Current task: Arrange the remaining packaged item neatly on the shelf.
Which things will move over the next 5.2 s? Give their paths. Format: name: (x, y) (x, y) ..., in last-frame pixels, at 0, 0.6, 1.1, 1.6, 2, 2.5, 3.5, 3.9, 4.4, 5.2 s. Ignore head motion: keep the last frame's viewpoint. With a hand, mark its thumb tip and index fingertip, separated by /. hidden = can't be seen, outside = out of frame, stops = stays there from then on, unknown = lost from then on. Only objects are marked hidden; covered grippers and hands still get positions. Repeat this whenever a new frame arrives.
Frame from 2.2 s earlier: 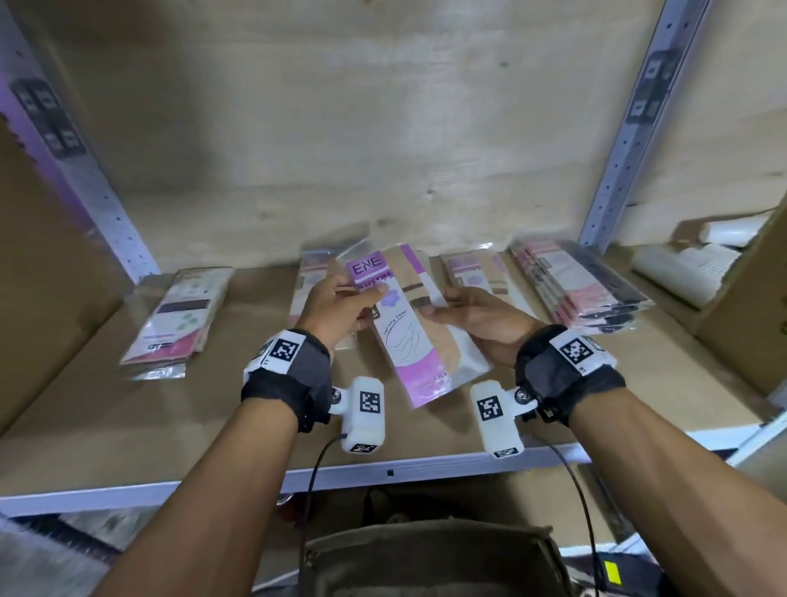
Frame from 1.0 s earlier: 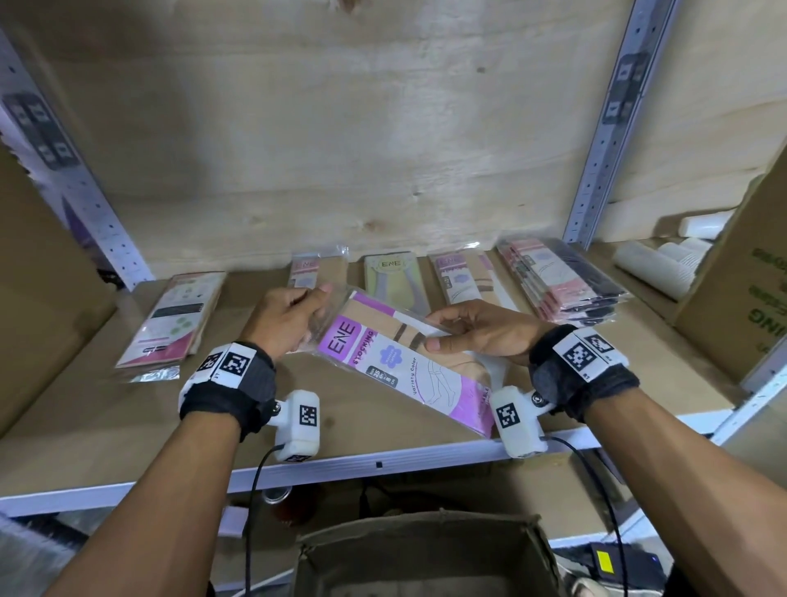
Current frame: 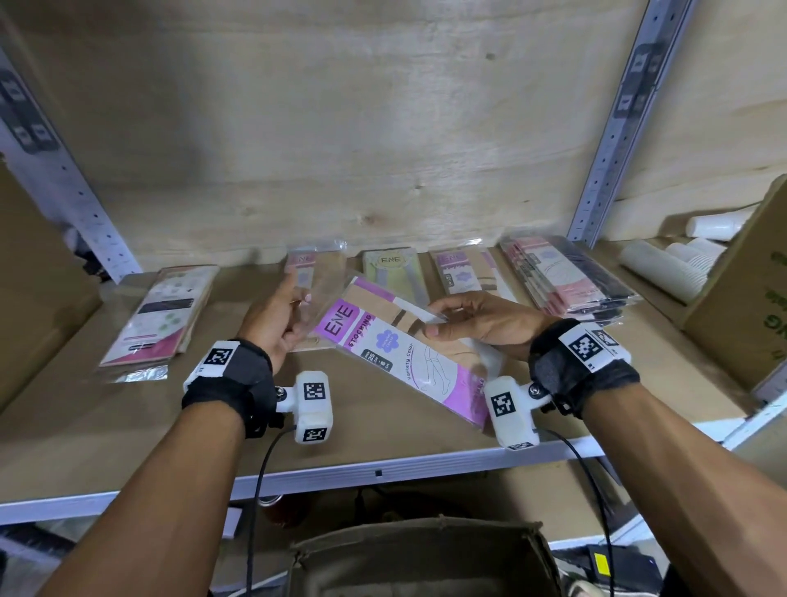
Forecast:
purple and white stocking packet: (407, 350) (411, 289) (434, 264) (469, 262) (479, 285) (481, 286) (473, 279) stops
pink and beige stocking packet: (160, 318) (160, 318) (160, 318) (160, 318) (160, 318) (160, 318) (160, 318) (160, 318) (178, 324) (345, 304)
left hand: (294, 265)/(315, 299) (400, 331)/(398, 320) (432, 313)/(427, 297) (480, 309)/(464, 301) (483, 317)/(454, 308) (482, 321)/(452, 306) (236, 286)/(238, 294) (146, 312)/(142, 314) (126, 358)/(135, 337) (326, 240)/(329, 235)
right hand: (429, 334)/(418, 325) (431, 293)/(430, 282) (473, 326)/(463, 299) (504, 298)/(508, 281) (505, 308)/(517, 300) (501, 305)/(521, 308) (311, 315)/(301, 312) (203, 325)/(197, 317) (194, 336)/(185, 322) (378, 264)/(381, 269)

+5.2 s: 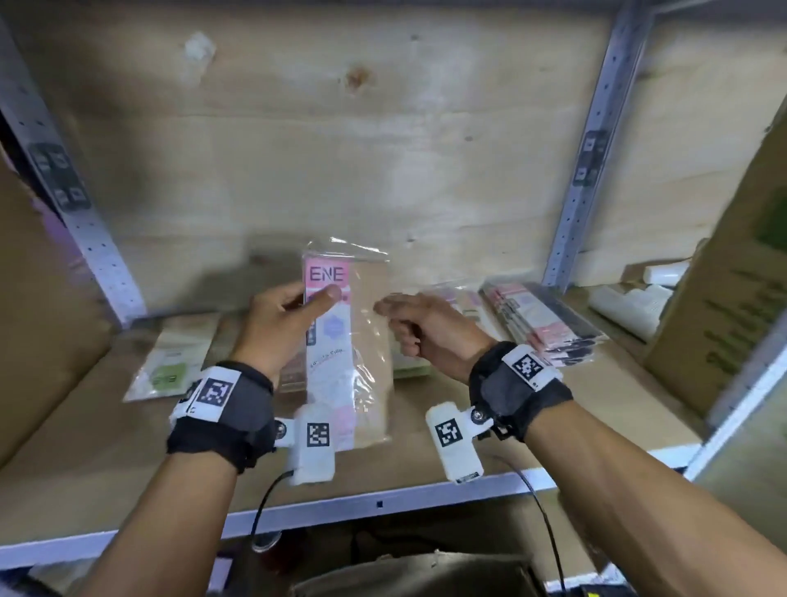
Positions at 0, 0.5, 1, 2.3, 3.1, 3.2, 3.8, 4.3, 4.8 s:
pink and beige stocking packet: (348, 345) (419, 374) (407, 390) (401, 387) (328, 311) (317, 313) (308, 329) (308, 333) (309, 338)
left hand: (335, 290)/(337, 285) (360, 320)/(349, 313) (332, 314)/(336, 338) (321, 319)/(325, 350) (308, 351)/(307, 338) (295, 350)/(291, 337) (299, 358)/(289, 353) (288, 357)/(282, 349) (197, 348)/(197, 348)
right hand: (379, 310)/(381, 315) (426, 359)/(416, 356) (429, 370)/(416, 365) (413, 360)/(407, 362) (349, 328)/(351, 317) (339, 337)/(341, 322) (326, 347)/(342, 322) (323, 349)/(341, 328) (281, 329)/(276, 334)

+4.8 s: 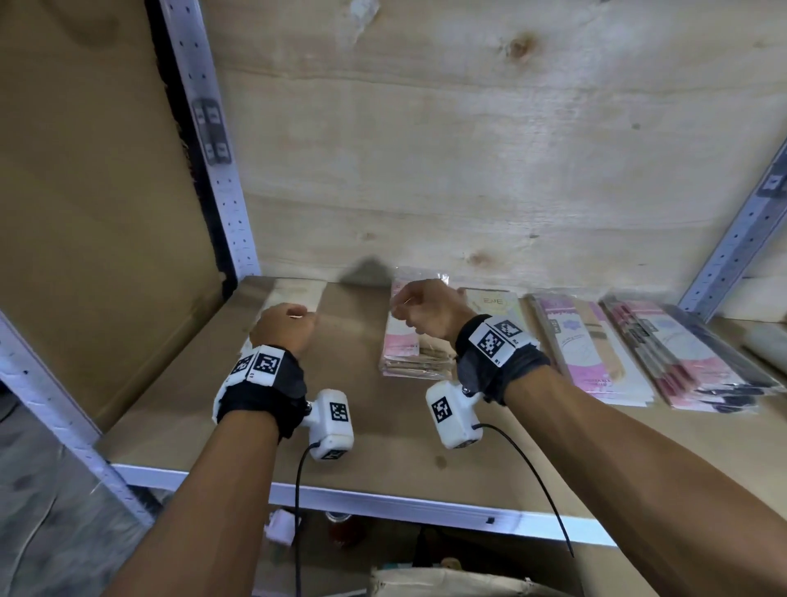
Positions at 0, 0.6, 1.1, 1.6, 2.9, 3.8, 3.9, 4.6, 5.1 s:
green foot sock packet: (293, 300) (294, 324) (362, 266) (490, 288) (529, 390) (525, 334) (524, 333) (514, 331) (511, 335)
left hand: (313, 315)/(310, 314) (265, 336)/(268, 346) (345, 268)/(338, 261) (500, 248)/(485, 259) (472, 311)/(470, 321) (524, 386)/(514, 376) (514, 381)/(501, 371) (510, 351)/(482, 338) (494, 357)/(476, 343)
right hand: (398, 311)/(393, 315) (323, 336)/(329, 321) (403, 261)/(389, 267) (528, 305)/(511, 297) (562, 385)/(564, 399) (552, 351)/(547, 352) (551, 358)/(542, 352) (541, 361)/(548, 332) (540, 360)/(543, 341)

